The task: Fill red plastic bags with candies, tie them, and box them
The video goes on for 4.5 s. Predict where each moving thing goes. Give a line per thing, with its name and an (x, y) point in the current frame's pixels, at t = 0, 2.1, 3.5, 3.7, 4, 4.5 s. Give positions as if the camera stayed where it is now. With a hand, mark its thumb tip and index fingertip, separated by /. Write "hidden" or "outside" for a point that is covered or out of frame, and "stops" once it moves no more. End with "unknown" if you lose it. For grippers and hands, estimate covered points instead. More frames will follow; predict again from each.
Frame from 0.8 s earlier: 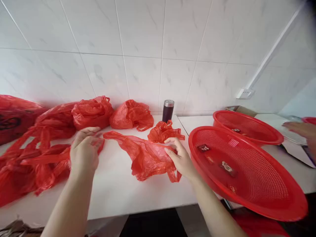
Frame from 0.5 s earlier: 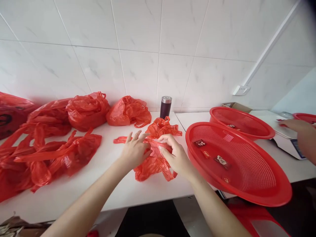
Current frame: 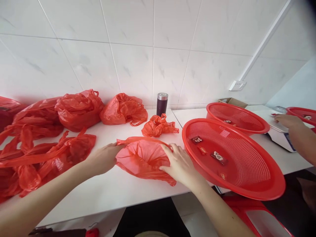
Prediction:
dark candy packet: (197, 140) (197, 140) hidden (168, 139) (169, 134) (170, 123)
red and white candy packet: hidden (181, 127) (181, 127) (181, 127) (178, 125) (178, 132)
right hand: (164, 164)/(162, 145) (188, 147)/(179, 132) (166, 135)/(162, 130) (167, 140)/(164, 138) (177, 129)/(175, 124) (167, 126)/(165, 122)

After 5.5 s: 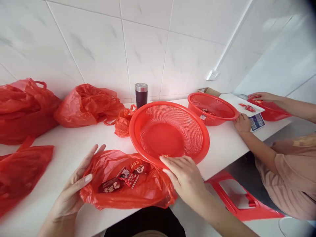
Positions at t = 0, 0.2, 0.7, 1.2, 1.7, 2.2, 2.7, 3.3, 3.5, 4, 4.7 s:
red plastic bag: (128, 180) (131, 181) (131, 182) (119, 191) (113, 195) outside (94, 220) (110, 187) (118, 192) (124, 198) (135, 178)
small orange-red candy: (167, 150) (167, 150) (174, 140) (137, 174) hidden hidden hidden hidden hidden hidden hidden
left hand: (94, 169)/(97, 147) (96, 170)/(101, 148) (84, 177)/(82, 160) (74, 193)/(75, 195) (10, 181)/(14, 182) unknown
right hand: (167, 170)/(159, 161) (164, 150)/(160, 142) (174, 143)/(173, 139) (134, 184)/(130, 173) (190, 158)/(183, 163) (163, 126)/(152, 136) (97, 147)/(81, 132) (122, 145)/(106, 140) (124, 154)/(108, 148) (167, 167)/(167, 177) (152, 169)/(155, 166)

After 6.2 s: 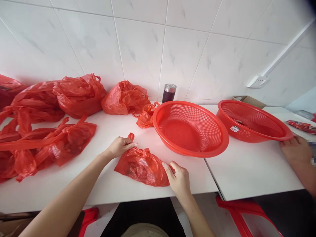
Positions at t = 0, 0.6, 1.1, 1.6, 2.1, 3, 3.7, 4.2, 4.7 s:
red plastic bag: (142, 167) (152, 172) (73, 164) hidden hidden hidden hidden hidden hidden
tied red bag of candies: (75, 140) (75, 140) (75, 140) (75, 140) (75, 140) (77, 143) outside outside outside
left hand: (136, 145)/(125, 149) (156, 162)/(152, 158) (77, 131)/(81, 140) unknown
right hand: (163, 164)/(172, 175) (171, 163)/(175, 172) (169, 165)/(172, 163) (72, 205)/(80, 205) (73, 200)/(80, 199) (74, 198)/(76, 201) (72, 201)/(78, 202) stops

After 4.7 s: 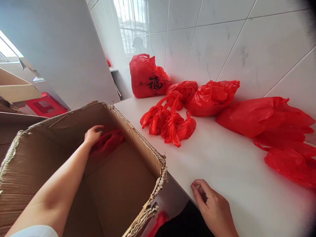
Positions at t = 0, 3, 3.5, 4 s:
tied red bag of candies: (158, 122) (151, 100) (110, 154) (120, 149)
left hand: (105, 127)/(104, 127) (147, 95)/(148, 95) (115, 145)/(115, 151) (118, 134)/(115, 132)

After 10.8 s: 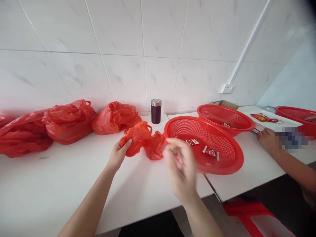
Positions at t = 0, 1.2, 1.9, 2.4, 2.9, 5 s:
red plastic bag: (156, 146) (150, 164) (171, 184) (177, 178) (153, 174) (152, 163)
left hand: (132, 139)/(133, 139) (131, 144)/(128, 133) (145, 160)/(147, 159) (147, 166)/(151, 163) (145, 179)/(146, 168) (132, 144)/(135, 137)
right hand: (166, 152)/(167, 139) (153, 201)/(148, 204) (190, 229)/(182, 233) (215, 214)/(209, 213) (160, 187)/(148, 175) (175, 129)/(175, 128)

